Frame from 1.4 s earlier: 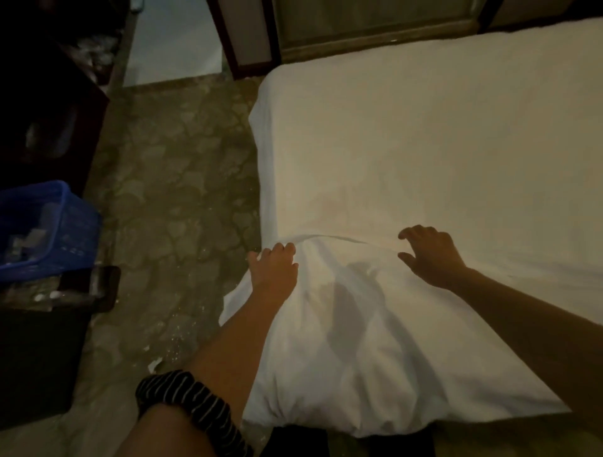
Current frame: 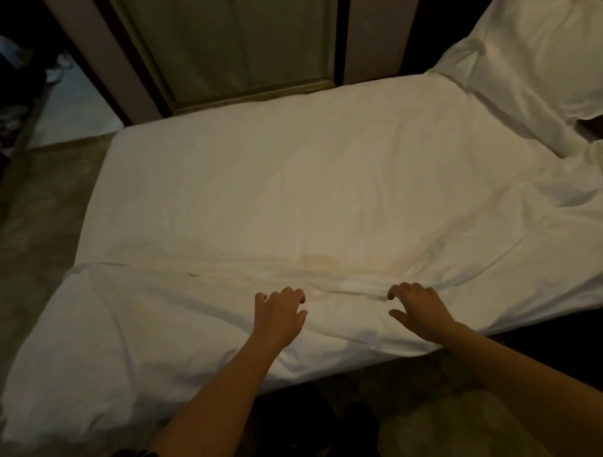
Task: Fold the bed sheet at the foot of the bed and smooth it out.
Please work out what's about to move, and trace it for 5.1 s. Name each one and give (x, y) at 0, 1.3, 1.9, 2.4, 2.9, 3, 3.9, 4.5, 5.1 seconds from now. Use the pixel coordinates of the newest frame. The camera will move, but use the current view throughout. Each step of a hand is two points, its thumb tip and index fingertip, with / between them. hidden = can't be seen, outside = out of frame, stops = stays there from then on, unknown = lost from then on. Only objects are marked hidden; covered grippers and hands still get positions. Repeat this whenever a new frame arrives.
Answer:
white bed sheet: (320, 320) (394, 273) (366, 227) (366, 312) (366, 312) (366, 312) (543, 215) (552, 203) (542, 203)
left hand: (307, 301)/(304, 293) (354, 236)/(358, 234) (325, 174)/(326, 169) (359, 183)/(356, 176) (462, 165)/(459, 155) (492, 167)/(487, 157) (528, 207)/(527, 190) (493, 176)/(495, 172) (516, 161)/(516, 156)
right hand: (384, 304)/(385, 290) (403, 231)/(400, 224) (391, 162)/(388, 154) (423, 182)/(421, 170) (518, 180)/(517, 170) (546, 182)/(543, 171) outside/(601, 179) (602, 152)/(593, 149) outside

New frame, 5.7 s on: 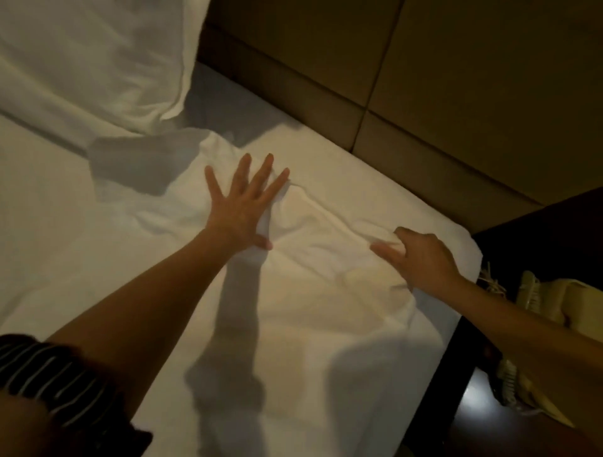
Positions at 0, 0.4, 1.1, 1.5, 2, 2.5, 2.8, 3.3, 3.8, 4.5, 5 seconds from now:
white bed sheet: (264, 320) (293, 301) (297, 296) (269, 304) (240, 300) (211, 324) (213, 341) (172, 412) outside outside outside
left hand: (281, 239)/(284, 165) (300, 217)/(282, 179) (316, 195)/(291, 161) (270, 243)/(278, 216) (196, 193)/(188, 159) (177, 247)/(166, 212) (144, 259)/(123, 232) (247, 402)/(201, 361) outside/(205, 436) outside outside
right hand: (373, 242)/(403, 252) (383, 232)/(402, 226) (403, 219)/(428, 235) (331, 254)/(324, 230) (218, 149)/(210, 120) (214, 242)/(202, 214) (226, 233)/(215, 202) (249, 388)/(219, 343) outside/(243, 414) outside/(78, 451) outside

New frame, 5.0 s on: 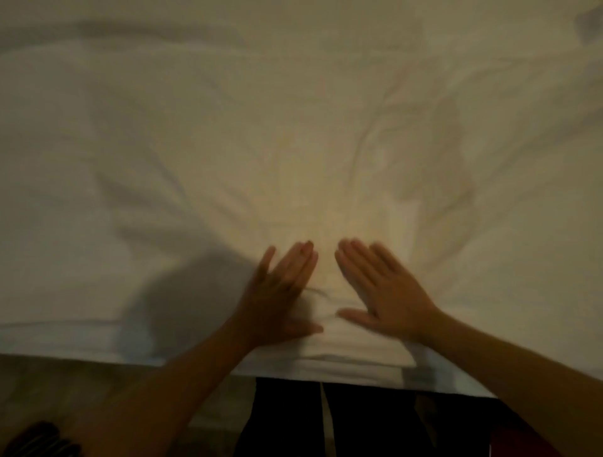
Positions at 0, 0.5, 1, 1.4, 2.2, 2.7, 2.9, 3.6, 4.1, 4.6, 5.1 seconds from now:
white bed sheet: (301, 217) (274, 219) (224, 195) (205, 201) (165, 233) (102, 207) (91, 206) (88, 204) (60, 211) outside outside
left hand: (322, 312)/(307, 247) (290, 254)/(279, 202) (217, 103)/(214, 60) (221, 143)/(222, 104) (186, 324)/(171, 273) (96, 218)/(99, 167) (69, 142)/(85, 98) (61, 187)/(67, 150) (60, 296)/(51, 241) outside outside
right hand: (337, 293)/(344, 239) (314, 272)/(310, 222) (262, 125)/(270, 89) (232, 152)/(244, 115) (203, 338)/(216, 280) (115, 237)/(116, 190) (115, 124)/(138, 84) (93, 175)/(110, 140) (64, 281)/(82, 236) outside outside

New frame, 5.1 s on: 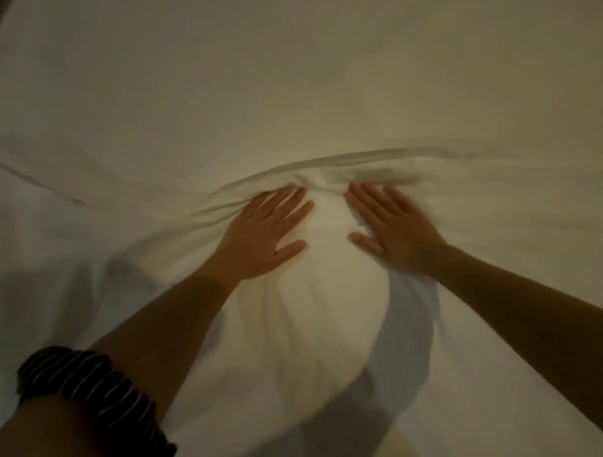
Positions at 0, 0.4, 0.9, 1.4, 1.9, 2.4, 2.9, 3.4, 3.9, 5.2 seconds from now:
white bed sheet: (339, 302) (280, 290) (165, 296) (154, 252) (146, 250) (117, 282) (53, 265) (27, 236) (46, 250) (99, 278)
left hand: (303, 237)/(305, 199) (195, 212)/(202, 195) (96, 215)/(111, 190) (75, 105)/(90, 114) (38, 136)/(43, 136) outside outside outside outside (9, 363)/(16, 312)
right hand: (352, 226)/(355, 191) (275, 231)/(273, 199) (191, 198)/(198, 190) (209, 139)/(216, 148) (176, 152)/(189, 133) (84, 216)/(112, 185) outside outside outside (43, 388)/(48, 338)

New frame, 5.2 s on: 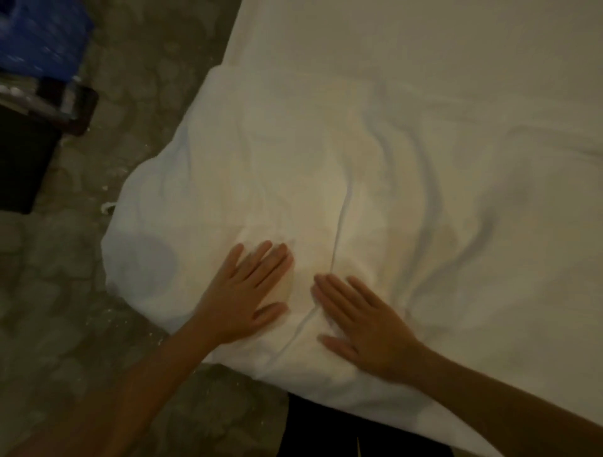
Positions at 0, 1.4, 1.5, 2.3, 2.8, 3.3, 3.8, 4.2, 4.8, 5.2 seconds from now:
white bed sheet: (377, 236) (492, 248) (496, 255) (490, 292) (437, 285) (234, 246) (277, 233) (287, 214) (228, 214) (213, 222)
left hand: (285, 300)/(289, 253) (490, 143)/(484, 96) (495, 163)/(494, 125) (443, 384)/(446, 309) (314, 301)/(310, 256) (147, 286)/(155, 246) (192, 209)/(213, 171) (202, 214)/(227, 186) (147, 190)/(193, 184) (161, 195)/(197, 188)
right hand: (320, 329)/(316, 284) (544, 133)/(541, 100) (535, 154)/(532, 120) (464, 387)/(478, 339) (359, 356)/(367, 306) (177, 298)/(212, 264) (207, 221)/(246, 208) (219, 223)/(252, 211) (129, 221)/(187, 245) (158, 226)/(199, 258)

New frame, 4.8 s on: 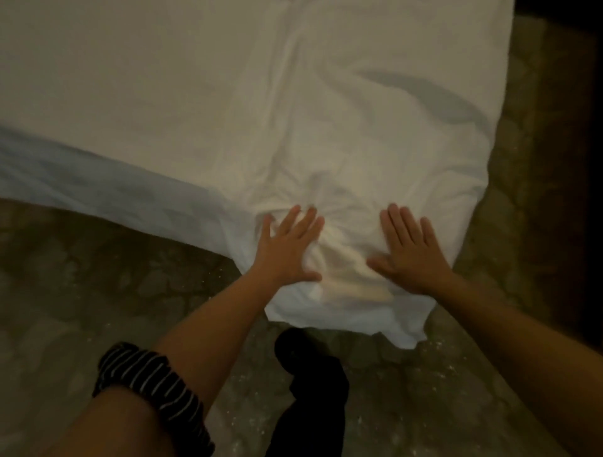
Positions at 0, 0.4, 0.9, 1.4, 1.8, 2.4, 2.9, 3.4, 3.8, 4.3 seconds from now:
white bed sheet: (367, 141) (368, 171) (342, 207) (358, 212) (339, 219) (317, 233) (326, 223) (322, 259) (319, 266) (300, 294)
left hand: (322, 272)/(321, 213) (319, 275)/(322, 215) (321, 267)/(322, 217) (323, 283)/(320, 247) (303, 315)/(303, 285) (277, 306)/(269, 288) (268, 302)/(269, 295) (260, 312)/(261, 305) (258, 319)/(259, 315) (241, 318)/(243, 308)
right hand: (369, 258)/(385, 207) (361, 255)/(387, 220) (356, 291)/(389, 223) (347, 327)/(368, 281) (354, 317)/(345, 303) (320, 324)/(323, 320) (380, 328)/(417, 321) (372, 354)/(372, 373) (379, 348)/(405, 339) (360, 404)/(366, 393)

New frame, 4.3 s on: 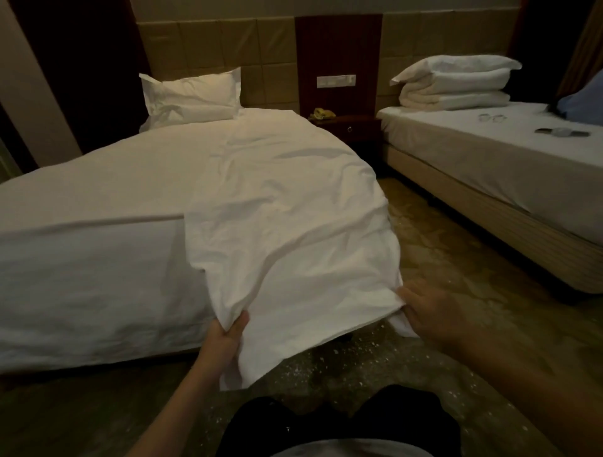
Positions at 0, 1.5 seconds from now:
white bed sheet: (287, 203) (288, 232)
left hand: (243, 308)/(242, 303) (204, 320)/(205, 310)
right hand: (399, 297)/(402, 302) (421, 323)/(416, 313)

